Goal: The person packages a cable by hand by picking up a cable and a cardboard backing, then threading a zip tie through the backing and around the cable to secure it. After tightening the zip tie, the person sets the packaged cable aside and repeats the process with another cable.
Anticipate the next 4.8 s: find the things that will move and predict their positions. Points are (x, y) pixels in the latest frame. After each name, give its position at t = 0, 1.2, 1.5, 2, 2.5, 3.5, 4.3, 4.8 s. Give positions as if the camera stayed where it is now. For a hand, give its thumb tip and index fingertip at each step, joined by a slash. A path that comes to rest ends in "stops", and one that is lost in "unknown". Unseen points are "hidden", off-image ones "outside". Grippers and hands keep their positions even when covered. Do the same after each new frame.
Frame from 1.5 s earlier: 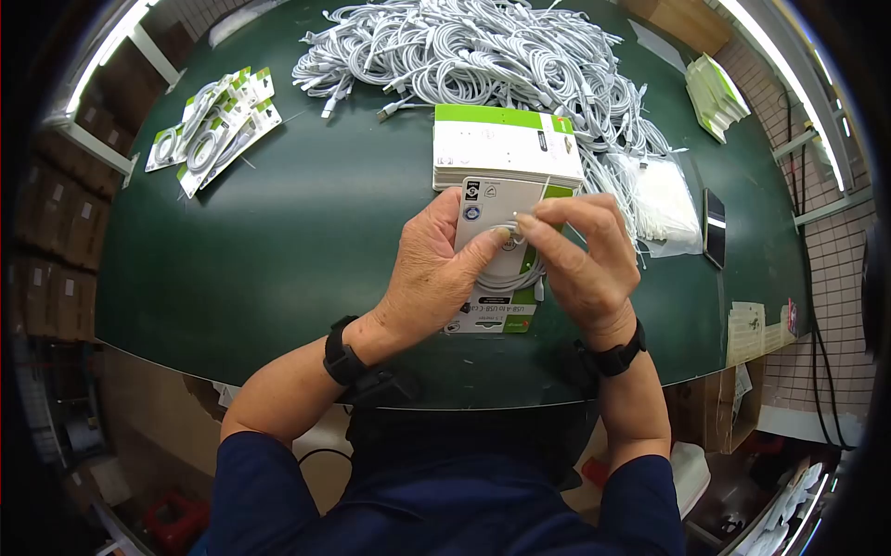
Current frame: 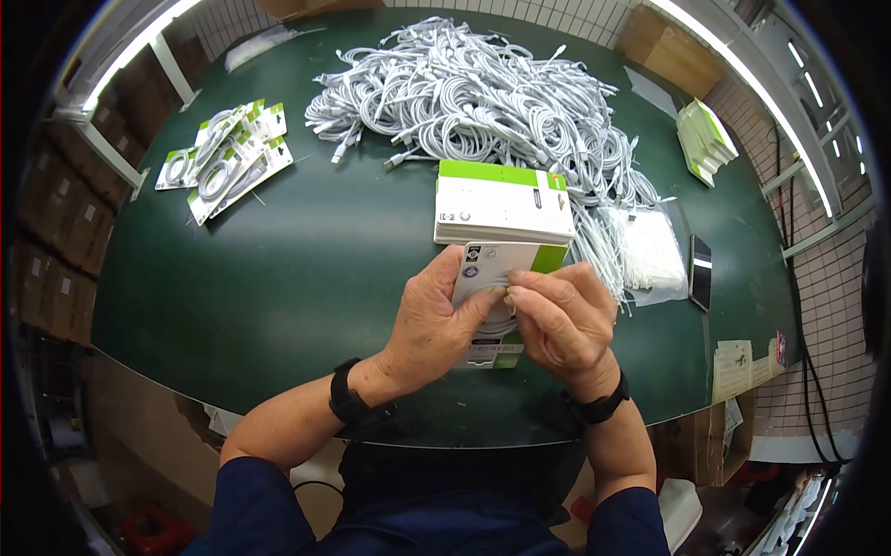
green and white cardboard backing card: (504, 303) (515, 321) (502, 329) (483, 323) (464, 306) (520, 289) (525, 260) (514, 215)
coiled white USB cable: (497, 311) (520, 334) (499, 327) (478, 322) (460, 303) (526, 278) (524, 235) (513, 199)
white zip tie: (507, 289) hidden hidden hidden hidden (537, 242) hidden hidden
left hand: (501, 289)/(497, 263) (501, 310)/(508, 274) (490, 298)/(498, 265) (480, 291)/(479, 259) (450, 279)/(462, 237) (519, 268)/(516, 232) (527, 256)/(517, 221) (507, 213)/(480, 201)
right hand: (521, 297)/(517, 288) (526, 288)/(516, 283) (514, 282)/(516, 281) (513, 270)/(524, 265) (544, 236)/(551, 240) (547, 258)/(533, 238) (525, 248)/(550, 211) (524, 234)/(540, 199)

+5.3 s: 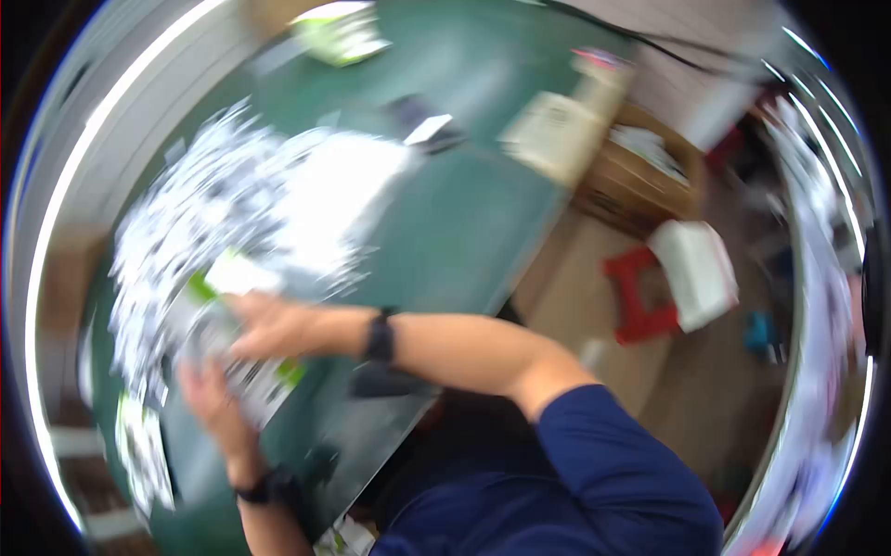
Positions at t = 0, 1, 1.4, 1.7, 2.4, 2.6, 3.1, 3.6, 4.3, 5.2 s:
green and white cardboard backing card: (230, 347) (236, 384) (234, 389) (238, 391) (236, 390) (233, 390) (236, 385) (242, 384) (244, 369) (243, 369)
coiled white USB cable: (213, 338) (232, 379) (231, 383) (235, 384) (233, 384) (231, 385) (232, 379) (239, 380) (238, 365) (233, 358)
white zip tie: hidden (213, 360) (212, 362) (216, 361) (212, 364) (209, 364) (211, 359) (218, 359) (223, 338) (220, 342)
left hand: (209, 355)/(200, 334) (229, 390)/(213, 370) (221, 385)/(212, 371) (222, 382)/(214, 370) (218, 383)/(213, 369) (215, 385)/(208, 368) (215, 380)/(211, 362) (231, 393)/(222, 368) (272, 386)/(252, 377) (264, 390)/(250, 379)
right hand: (232, 357)/(213, 318) (237, 357)/(225, 342) (236, 355)/(219, 347) (240, 352)/(222, 352) (236, 361)/(230, 350) (231, 364)/(231, 353) (227, 352)/(220, 308) (230, 363)/(229, 348) (226, 337)/(227, 329) (227, 344)/(227, 334)

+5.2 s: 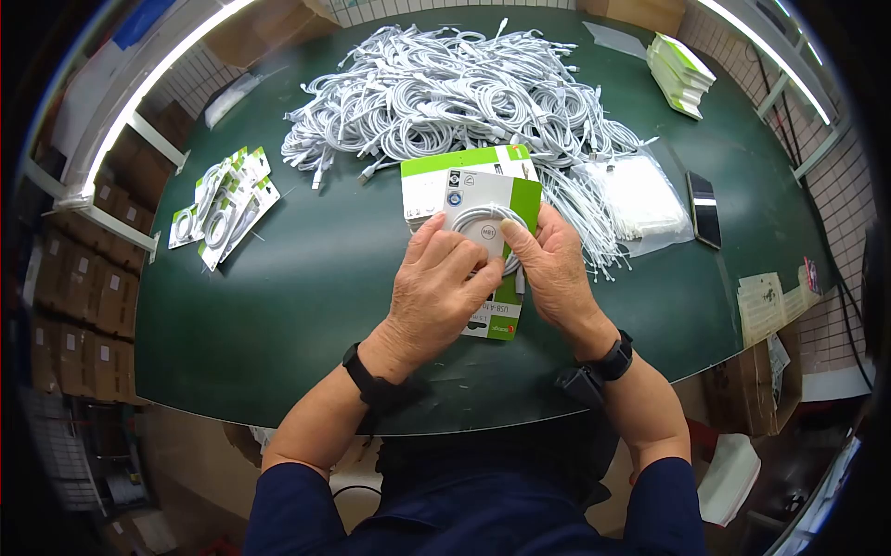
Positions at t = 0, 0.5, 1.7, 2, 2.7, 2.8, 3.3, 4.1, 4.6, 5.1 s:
green and white cardboard backing card: (490, 250) (490, 245) (471, 257) (476, 260) (479, 266) (477, 262) (466, 254) (470, 257) (324, 201) (181, 216)
coiled white USB cable: (491, 234) (493, 237) (470, 256) (469, 260) (468, 264) (470, 259) (464, 251) (464, 257) (286, 206) hidden
white zip tie: (493, 210) (497, 204) (467, 227) (466, 231) (465, 233) (466, 230) (458, 221) hidden hidden hidden
left hand: (484, 282)/(495, 265) (460, 250)/(430, 201) (454, 254)/(450, 242) (456, 261)/(452, 242) (458, 264)/(454, 247) (456, 261)/(454, 244) (446, 252)/(446, 233) (449, 263)/(451, 243) (267, 216)/(270, 213) (264, 219)/(272, 217)
right hand: (505, 219)/(499, 210) (513, 218)/(507, 203) (493, 244)/(502, 231) (485, 242)/(487, 223) (488, 239)/(492, 224) (492, 237)/(493, 209) (480, 255)/(482, 229) (489, 246)/(485, 222) (477, 262)/(470, 239) (470, 275)/(464, 261)

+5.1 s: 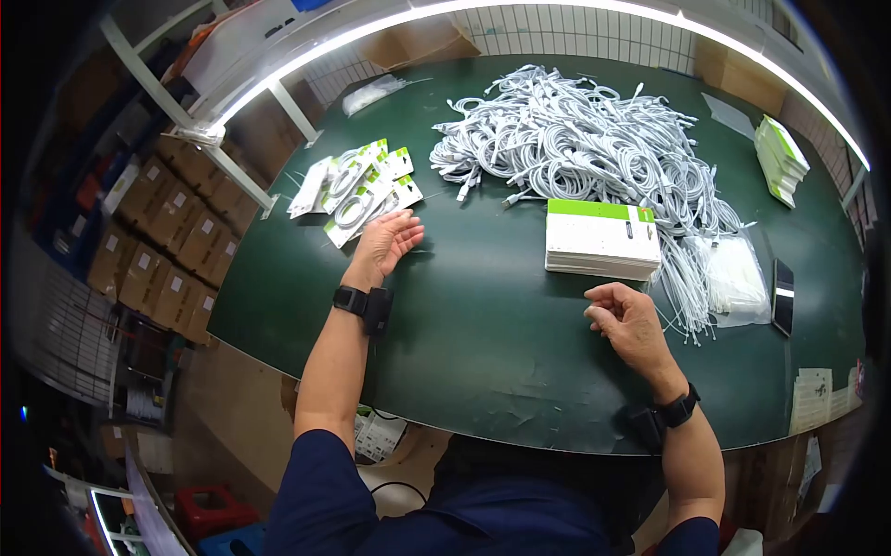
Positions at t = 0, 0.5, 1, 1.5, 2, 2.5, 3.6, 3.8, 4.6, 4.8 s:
left hand: (407, 213)/(412, 214) (537, 184)/(538, 179) (519, 516)/(526, 503) (567, 425)/(564, 416) (577, 399)/(574, 392) (580, 389)/(577, 379) (478, 429)/(495, 403) (517, 283)/(519, 271) (617, 195)/(629, 182) (624, 194)/(625, 182)

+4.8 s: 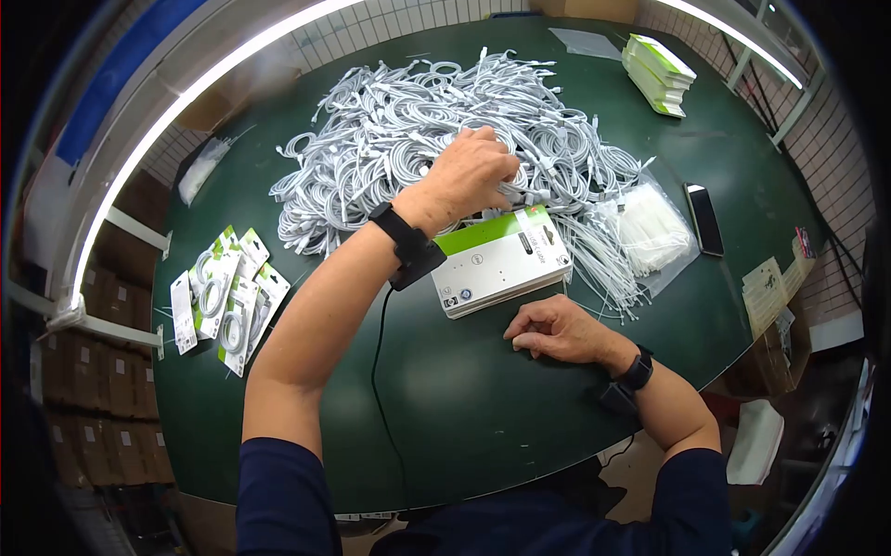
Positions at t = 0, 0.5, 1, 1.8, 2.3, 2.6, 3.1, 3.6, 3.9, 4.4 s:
coiled white USB cable: (504, 170) (485, 179) (510, 344) (489, 300) (450, 352) (458, 365) (459, 371) (460, 376) (457, 369) (463, 378)
left hand: (504, 200)/(502, 185) (528, 203)/(472, 215) (512, 391)/(530, 356) (464, 363)/(474, 334) (388, 341)/(425, 318) (423, 340)/(451, 330) (461, 372)/(463, 355) (461, 370)/(468, 340) (457, 362)/(466, 342) (456, 370)/(461, 363)
right hand: (515, 344)/(509, 339) (518, 339)/(506, 331) (553, 344)/(510, 347) (535, 299)/(497, 281) (478, 344)/(452, 335) (490, 340)/(459, 348) (474, 373)/(479, 384) (471, 379)/(484, 394) (474, 359)/(483, 377) (476, 384)/(492, 391)

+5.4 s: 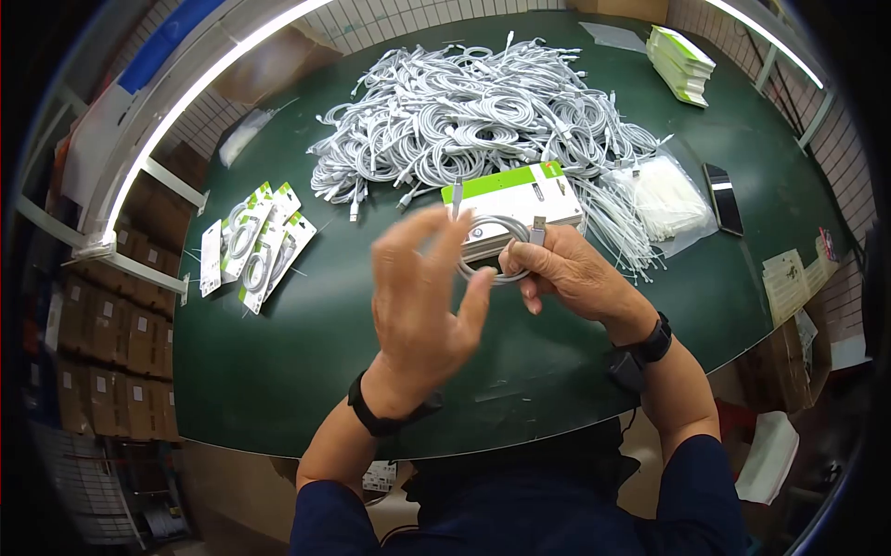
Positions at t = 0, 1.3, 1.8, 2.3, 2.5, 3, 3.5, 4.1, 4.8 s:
coiled white USB cable: (494, 247) (483, 250) (476, 253) (488, 267) (490, 273) (484, 267) (496, 277) (502, 282) (499, 261)
left hand: (477, 268)/(459, 202) (490, 287)/(511, 277) (484, 295)/(501, 285) (490, 304)/(512, 295) (489, 306)/(511, 297) (484, 303)/(499, 292) (485, 309)/(502, 298) (501, 324)/(502, 300) (493, 305)/(507, 287)
right hand: (514, 243)/(507, 274) (521, 254)/(501, 218) (510, 299)/(503, 233) (514, 303)/(530, 287) (512, 303)/(529, 281) (509, 298)/(519, 275) (516, 301)/(526, 267) (523, 318)/(515, 282) (517, 305)/(517, 285)

